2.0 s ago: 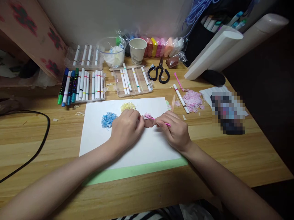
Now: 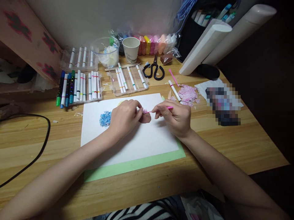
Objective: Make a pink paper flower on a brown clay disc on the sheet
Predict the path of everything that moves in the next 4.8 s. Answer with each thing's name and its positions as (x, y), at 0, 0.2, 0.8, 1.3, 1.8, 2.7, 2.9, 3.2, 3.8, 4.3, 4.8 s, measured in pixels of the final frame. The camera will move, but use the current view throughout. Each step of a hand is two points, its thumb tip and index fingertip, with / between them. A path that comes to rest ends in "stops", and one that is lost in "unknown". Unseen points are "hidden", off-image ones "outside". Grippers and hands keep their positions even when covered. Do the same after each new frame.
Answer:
thin pink plastic sculpting tool: (161, 110) (192, 95) (221, 81) (190, 93) (156, 112) (160, 112) (159, 112) (154, 113) (154, 110) (140, 104) (152, 96)
left hand: (140, 109)/(139, 111) (140, 105)/(137, 109) (162, 99)/(161, 100) (141, 103)/(140, 106) (135, 110)/(135, 110) (137, 110)/(138, 109) (137, 109)/(139, 109) (139, 109)/(140, 109) (128, 113)/(123, 121) (123, 136)/(117, 148) (123, 137)/(117, 148)
right hand: (158, 106)/(153, 115) (200, 84)/(177, 98) (246, 67)/(210, 83) (207, 82)/(185, 96) (153, 110)/(149, 117) (160, 109)/(153, 116) (161, 109)/(153, 116) (153, 110)/(148, 116) (152, 106)/(149, 115) (129, 97)/(140, 107) (152, 89)/(148, 98)

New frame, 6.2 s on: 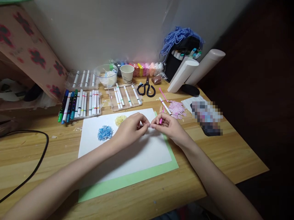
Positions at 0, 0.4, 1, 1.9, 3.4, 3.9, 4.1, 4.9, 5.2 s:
thin pink plastic sculpting tool: (162, 116) (173, 112) (161, 119) (159, 120) (155, 121) (148, 114) (151, 119) (149, 119) (149, 119)
pinch of pink paper scraps: (150, 125) (144, 124) (144, 121) (144, 120) (142, 121) hidden hidden hidden hidden
left hand: (149, 124)/(148, 127) (143, 121)/(142, 123) (146, 121)/(142, 120) (144, 121)/(141, 121) (142, 144)/(136, 155) (142, 158)/(135, 164) stops
right hand: (151, 126)/(159, 124) (175, 107)/(161, 111) (170, 106)/(161, 121) (161, 111)/(154, 123) (153, 116)/(151, 126) (143, 104)/(145, 116) (147, 113)/(148, 122) (146, 115)/(148, 124) (145, 116)/(148, 125)

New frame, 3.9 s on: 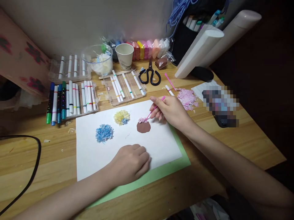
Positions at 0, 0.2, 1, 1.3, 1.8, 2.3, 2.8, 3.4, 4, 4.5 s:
thin pink plastic sculpting tool: (155, 108) (160, 114) (158, 115) (157, 116) (156, 115) (157, 112) (156, 114) (155, 112) (155, 114) (151, 111)
right hand: (149, 96)/(151, 111) (155, 109)/(155, 119) (153, 110)/(155, 121) (153, 111)/(155, 122) (152, 110)/(154, 120) (150, 107)/(151, 119) (150, 109)/(151, 120) (147, 107)/(150, 119) (149, 109)/(151, 121) (146, 105)/(148, 116)

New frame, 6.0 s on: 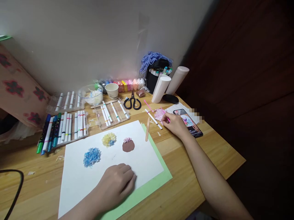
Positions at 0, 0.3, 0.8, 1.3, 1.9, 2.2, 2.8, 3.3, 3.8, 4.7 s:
thin pink plastic sculpting tool: (167, 119) (174, 110) (171, 112) (165, 116) (163, 118) (163, 116) (149, 129) (139, 139) (140, 135) (137, 146)
pinch of pink paper scraps: hidden (166, 115) (165, 118) (158, 122) (153, 123) (155, 123) (142, 141) (132, 154) (126, 149) (126, 143)
left hand: (133, 175)/(129, 185) (134, 175)/(129, 185) (140, 150)/(137, 159) (157, 120)/(154, 127) (149, 126)/(148, 128) (153, 125)/(151, 124) (143, 143)/(140, 147) (130, 154)/(129, 158) (123, 150)/(122, 153) (122, 142)/(120, 146)
right hand: (165, 122)/(164, 122) (166, 114)/(170, 114) (164, 117)/(169, 116) (161, 120)/(166, 120) (156, 125)/(159, 125) (156, 123)/(161, 123) (142, 140)/(148, 136) (132, 152)/(136, 149) (136, 145)/(132, 137) (136, 145)/(131, 151)

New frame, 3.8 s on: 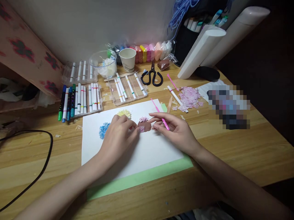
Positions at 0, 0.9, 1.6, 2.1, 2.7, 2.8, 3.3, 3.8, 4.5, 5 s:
thin pink plastic sculpting tool: (161, 115) (155, 126) (156, 119) (137, 116) (148, 116) (148, 116) (146, 113) (144, 113) (143, 112) (160, 90)
pinch of pink paper scraps: (142, 128) (141, 122) (140, 121) hidden hidden hidden hidden hidden hidden hidden
left hand: (138, 129)/(136, 131) (137, 121)/(134, 124) (145, 149)/(139, 155) (144, 148)/(138, 154) stops
right hand: (155, 125)/(150, 116) (154, 126)/(147, 131) (153, 115)/(148, 122) (126, 119)/(136, 121) (141, 116)/(147, 124) (141, 115)/(147, 125) (138, 110)/(142, 118) (133, 111)/(140, 120) (133, 110)/(139, 119) (153, 93)/(154, 96)

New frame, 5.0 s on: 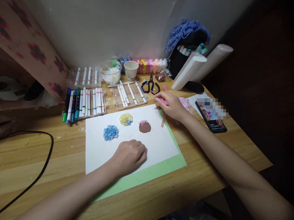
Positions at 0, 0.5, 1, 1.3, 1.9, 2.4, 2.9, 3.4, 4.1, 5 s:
thin pink plastic sculpting tool: (160, 98) (152, 99) stops
flat wooden sculpting knife: (164, 120) (164, 120) (167, 116) (158, 114) (161, 127) (156, 128) (156, 124) (149, 115) (149, 110) (150, 115)
right hand: (154, 100)/(154, 102) (167, 114)/(166, 117) (163, 114)/(163, 116) (159, 111)/(156, 116) (156, 127)/(151, 127) (151, 130)/(147, 130) (150, 125)/(146, 126) (141, 118)/(144, 121) (145, 108)/(142, 106) (144, 113)/(142, 116)

